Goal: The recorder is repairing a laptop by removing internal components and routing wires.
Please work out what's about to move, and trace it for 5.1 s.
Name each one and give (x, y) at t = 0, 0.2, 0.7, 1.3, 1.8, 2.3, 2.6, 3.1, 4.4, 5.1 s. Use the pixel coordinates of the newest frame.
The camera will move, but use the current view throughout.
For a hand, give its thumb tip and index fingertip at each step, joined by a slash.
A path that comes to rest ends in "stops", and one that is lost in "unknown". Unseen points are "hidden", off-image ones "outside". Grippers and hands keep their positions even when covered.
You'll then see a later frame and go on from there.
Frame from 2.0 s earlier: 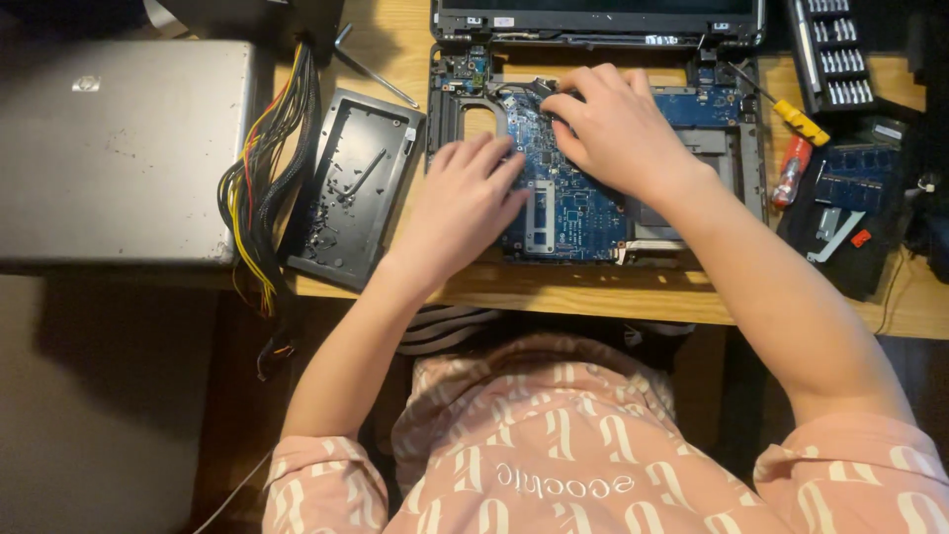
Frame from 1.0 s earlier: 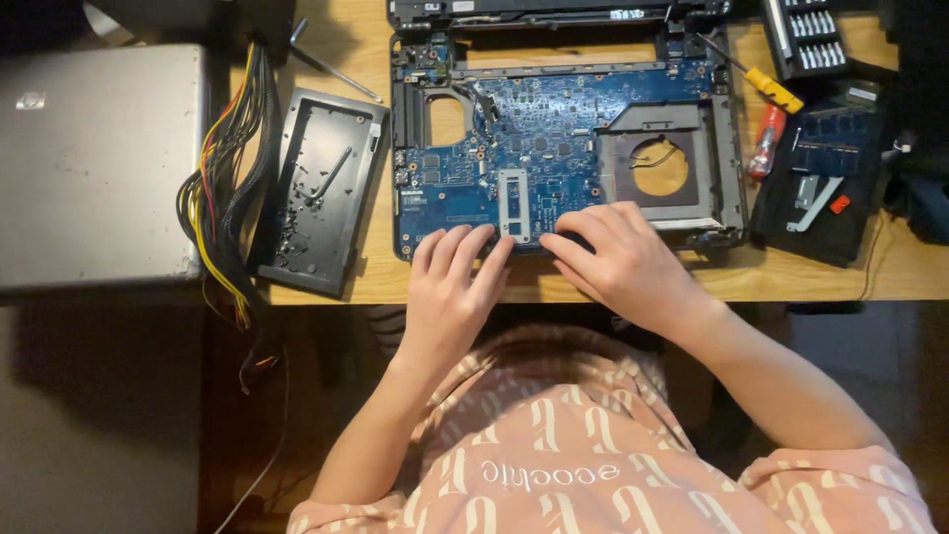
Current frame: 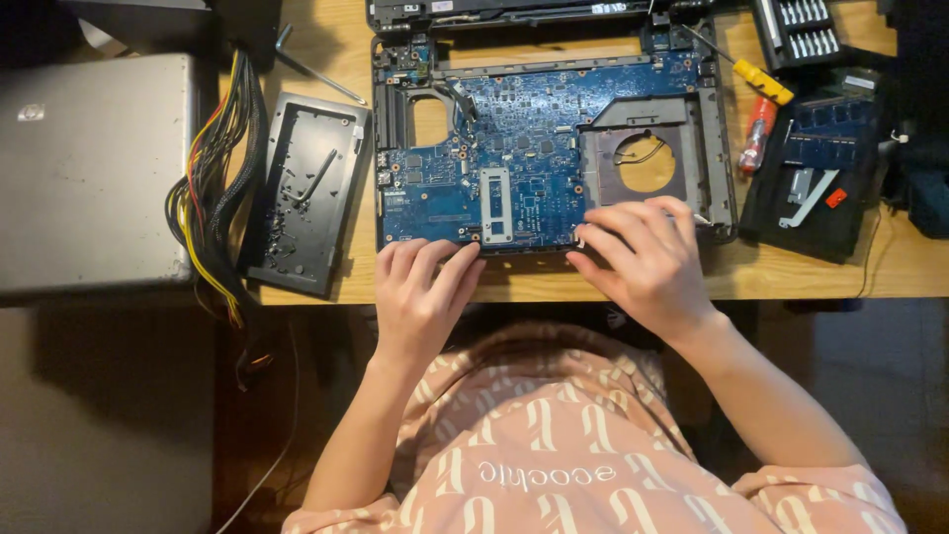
blue laptop motherboard: (519, 151) (519, 151) (519, 151) (519, 151) (519, 151) (545, 145) (545, 152) (544, 148) (537, 162) (552, 145)
left hand: (474, 260)/(471, 245) (472, 260)/(471, 244) (511, 228)/(513, 208) (515, 214)/(519, 177) (421, 105)/(417, 90) (480, 139)/(461, 138) (471, 128)/(454, 141) (458, 117)/(446, 136) (398, 69)/(382, 74) (496, 252)/(502, 197)
right hand: (573, 257)/(581, 234) (576, 253)/(588, 218) (625, 205)/(631, 196) (646, 163)/(641, 143) (617, 123)/(603, 62) (580, 200)/(602, 181) (591, 193)/(607, 175) (594, 187)/(604, 177) (592, 183)/(605, 160) (628, 163)/(617, 130)

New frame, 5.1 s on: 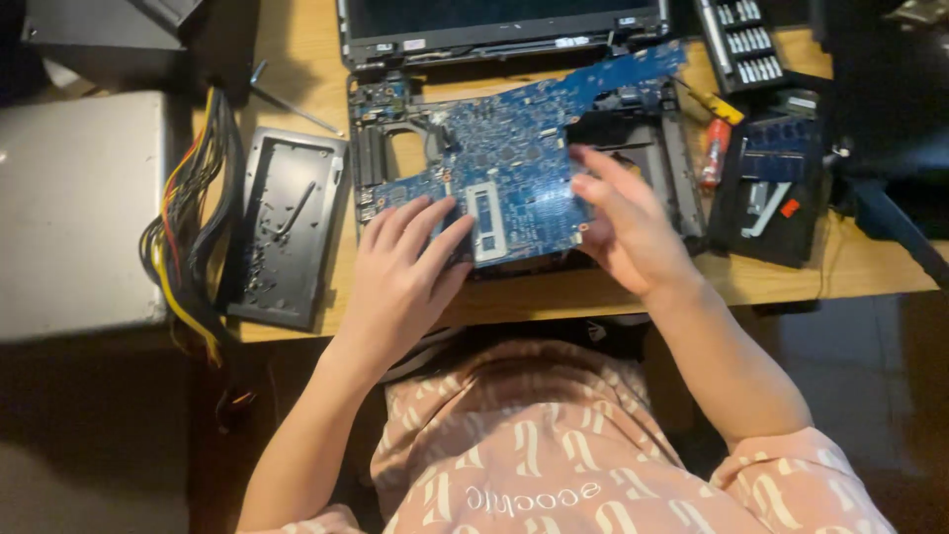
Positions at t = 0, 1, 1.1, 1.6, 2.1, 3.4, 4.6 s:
blue laptop motherboard: (512, 168) outside outside outside outside outside outside
left hand: (467, 273)/(468, 219) (517, 274)/(532, 249) (519, 274)/(533, 249) (520, 273)/(537, 248) (685, 240)/(715, 209) (782, 151)/(792, 137) (727, 100)/(717, 95)
right hand: (586, 180)/(575, 149) outside outside outside outside (845, 197)/(888, 124) (847, 164)/(867, 125)

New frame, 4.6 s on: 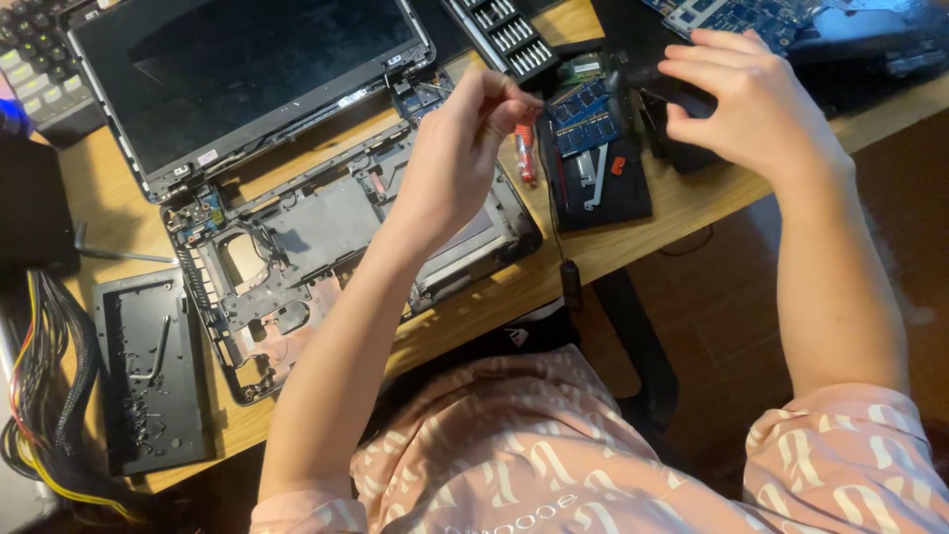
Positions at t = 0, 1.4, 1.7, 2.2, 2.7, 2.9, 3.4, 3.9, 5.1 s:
wide black speaker module: hidden hidden hidden hidden (403, 281) (359, 288) (390, 276) (277, 305) (320, 343)
slim black speaker with wire: hidden hidden hidden (441, 234) (468, 198) (509, 194) (470, 257) hidden hidden
left hand: (518, 104)/(511, 101) (485, 134)/(482, 129) (366, 89)/(393, 88) (243, 126)/(258, 95) (440, 277)/(426, 223) (369, 282)/(385, 245) (386, 281)/(389, 232) (291, 301)/(280, 277) (354, 351)/(343, 333)
right hand: (671, 108)/(671, 70) (678, 163)/(668, 93) (537, 270)/(517, 200) (403, 245)/(414, 230) (469, 182)/(444, 197) (490, 200)/(446, 171) (422, 278)/(406, 224) (410, 156)/(405, 181) (411, 145)/(399, 143)

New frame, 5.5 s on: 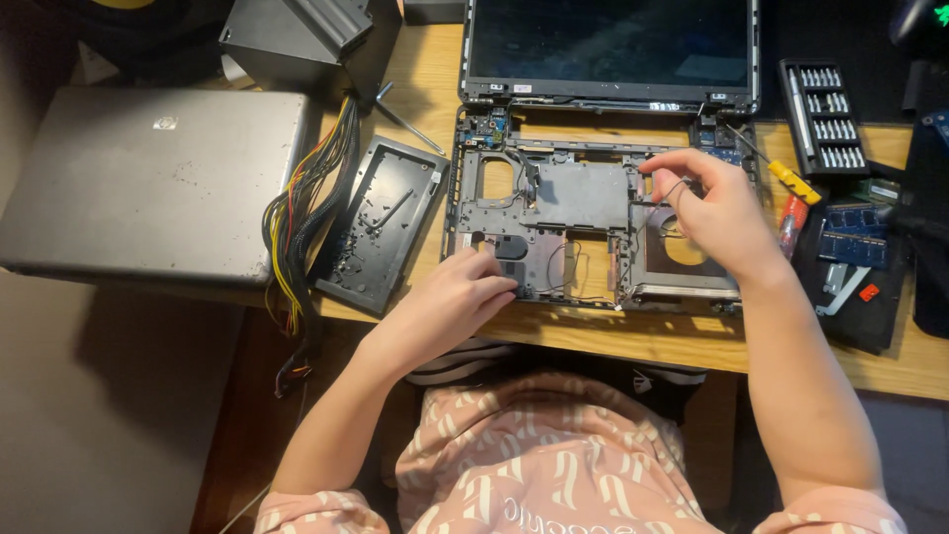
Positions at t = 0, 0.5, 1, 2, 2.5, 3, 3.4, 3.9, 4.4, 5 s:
wide black speaker module: (507, 274) (506, 274) (501, 274) (503, 271) (483, 268) stops
slim black speaker with wire: hidden hidden (709, 174) (665, 235) (642, 266) (666, 239) (681, 218) (678, 228) (692, 250) (675, 288)
left hand: (508, 305)/(511, 288) (508, 312)/(512, 284) (495, 313)/(516, 289) (499, 319)/(523, 287) (596, 273)/(594, 224) (606, 216)/(602, 211) (610, 207)/(614, 182) (598, 197)/(609, 161) (622, 273)/(620, 240) (622, 291)/(621, 262)
right hand: (656, 177)/(643, 168) (658, 179)/(643, 171) (679, 164)/(676, 138) (683, 179)/(680, 135) (628, 277)/(603, 213) (651, 262)/(639, 199) (668, 240)/(656, 204) (676, 240)/(656, 208) (700, 262)/(688, 236) (683, 301)/(673, 271)

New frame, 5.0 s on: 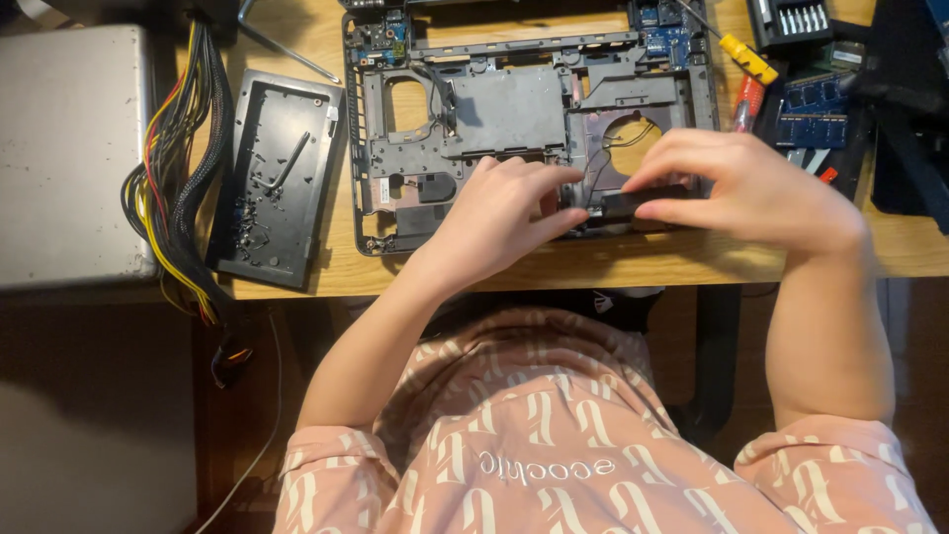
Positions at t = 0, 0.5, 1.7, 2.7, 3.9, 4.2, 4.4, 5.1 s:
slim black speaker with wire: (641, 203) (634, 215) (636, 212) (617, 225) (617, 226) (615, 226) (613, 226) (606, 227)
left hand: (581, 216)/(578, 182) (576, 199)/(573, 184) (598, 188)/(581, 184) (533, 185)/(533, 177) (535, 220)/(547, 208) (534, 228)/(551, 215) (538, 230)/(557, 218) (537, 234)/(550, 226)
right hand: (651, 216)/(637, 184) (641, 231)/(630, 200) (661, 223)/(655, 195) (633, 240)/(626, 216) (628, 249)/(618, 224) (626, 251)/(616, 228) (620, 251)/(610, 227) (605, 252)/(588, 225)

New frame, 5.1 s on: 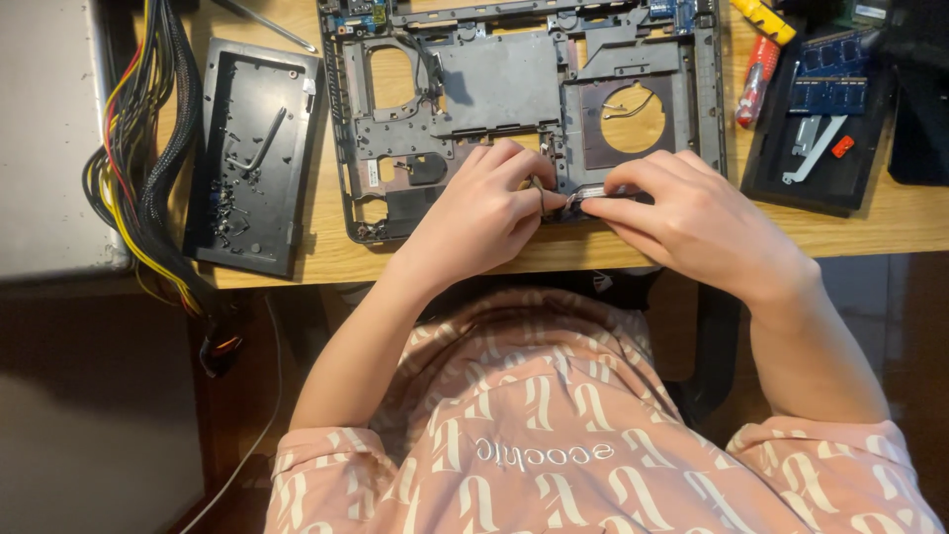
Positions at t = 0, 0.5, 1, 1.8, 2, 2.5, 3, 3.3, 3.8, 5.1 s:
slim black speaker with wire: (611, 203) (602, 207) (621, 203) (664, 174) (672, 140) (672, 140) (668, 153) (649, 156) (645, 162) (610, 205)
left hand: (538, 212)/(552, 204) (537, 211)/(553, 203) (534, 210)/(558, 198) (542, 194)/(554, 172) (547, 192)/(556, 156) (551, 203)/(549, 103) (515, 167)/(538, 145) (508, 159)/(523, 137) (513, 152)/(524, 123) (517, 206)/(543, 201)
right hand: (610, 230)/(592, 201) (619, 226)/(590, 198) (625, 223)/(623, 190) (680, 175)/(691, 147) (684, 157)/(659, 123) (668, 160)/(659, 134) (657, 176)/(666, 137) (647, 171)/(648, 132) (658, 161)/(645, 152) (624, 216)/(615, 191)

